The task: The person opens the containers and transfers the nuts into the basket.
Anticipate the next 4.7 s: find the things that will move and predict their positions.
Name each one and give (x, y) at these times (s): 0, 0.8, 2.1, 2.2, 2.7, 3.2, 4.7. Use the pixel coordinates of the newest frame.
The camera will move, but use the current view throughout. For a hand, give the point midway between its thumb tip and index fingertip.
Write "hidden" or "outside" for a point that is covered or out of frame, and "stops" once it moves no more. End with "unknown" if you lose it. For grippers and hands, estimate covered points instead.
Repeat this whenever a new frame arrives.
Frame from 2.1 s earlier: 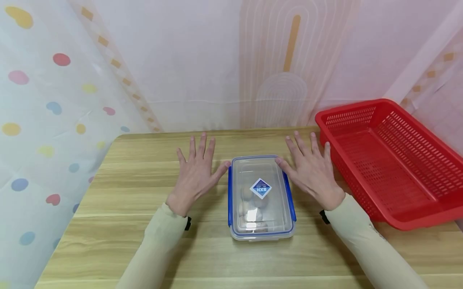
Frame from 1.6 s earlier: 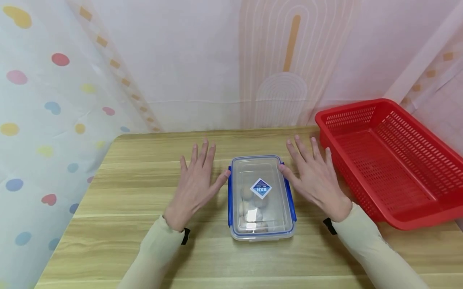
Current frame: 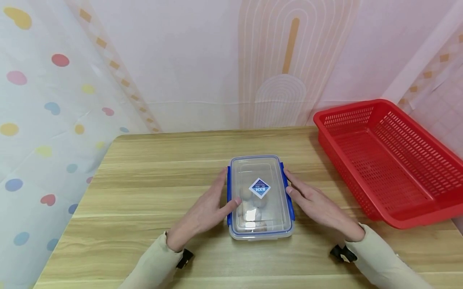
right hand: (274, 177) (273, 182) (277, 178) (277, 178) (278, 180) (275, 177) (250, 192)

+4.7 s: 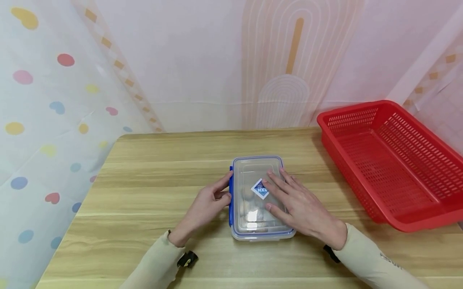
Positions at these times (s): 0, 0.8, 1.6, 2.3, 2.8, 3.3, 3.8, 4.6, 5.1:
left hand: (222, 182) (221, 184) (222, 184) (218, 186) (219, 185) (220, 185) (225, 194) stops

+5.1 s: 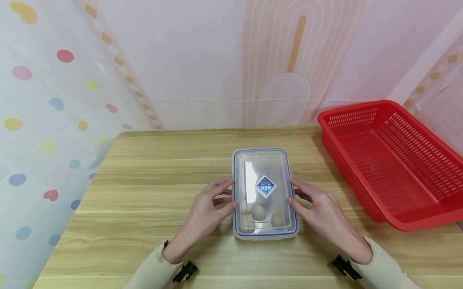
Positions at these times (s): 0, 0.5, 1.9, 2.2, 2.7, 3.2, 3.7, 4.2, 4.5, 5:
clear plastic lid with blue seal: (265, 191) (265, 186) (263, 153) (264, 160) (261, 167) (251, 167) (235, 170) (212, 173) (198, 176) (182, 186)
left hand: (225, 191) (225, 188) (222, 163) (220, 163) (216, 165) (203, 167) (191, 171) (170, 172) (156, 173) (143, 180)
right hand: (278, 189) (280, 185) (284, 161) (283, 163) (282, 166) (274, 167) (257, 172) (233, 175) (216, 180) (199, 191)

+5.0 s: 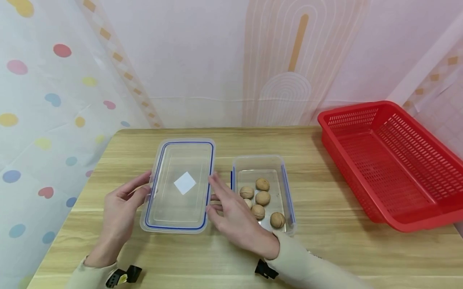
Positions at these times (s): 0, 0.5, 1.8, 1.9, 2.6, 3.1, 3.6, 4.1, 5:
clear plastic lid with blue seal: (182, 185) (169, 192) (169, 206) stops
left hand: (142, 178) (132, 184) (132, 189) (136, 185) (188, 178) (222, 185) (231, 187) stops
right hand: (198, 190) (183, 198) (178, 208) (180, 206) (231, 188) (249, 179) (251, 181) (249, 182) (249, 185)

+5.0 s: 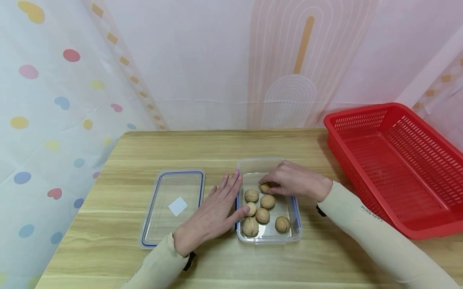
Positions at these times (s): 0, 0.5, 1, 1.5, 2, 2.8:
walnut: (266, 188) (266, 186) (269, 186) (281, 187) (310, 186) (370, 150)
right hand: (253, 188) (253, 186) (256, 187) (268, 187) (297, 184) (358, 152)

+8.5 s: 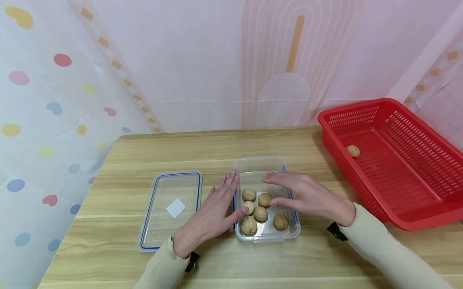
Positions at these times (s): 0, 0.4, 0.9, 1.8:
right hand: (256, 192) (252, 196) (250, 199) (251, 200)

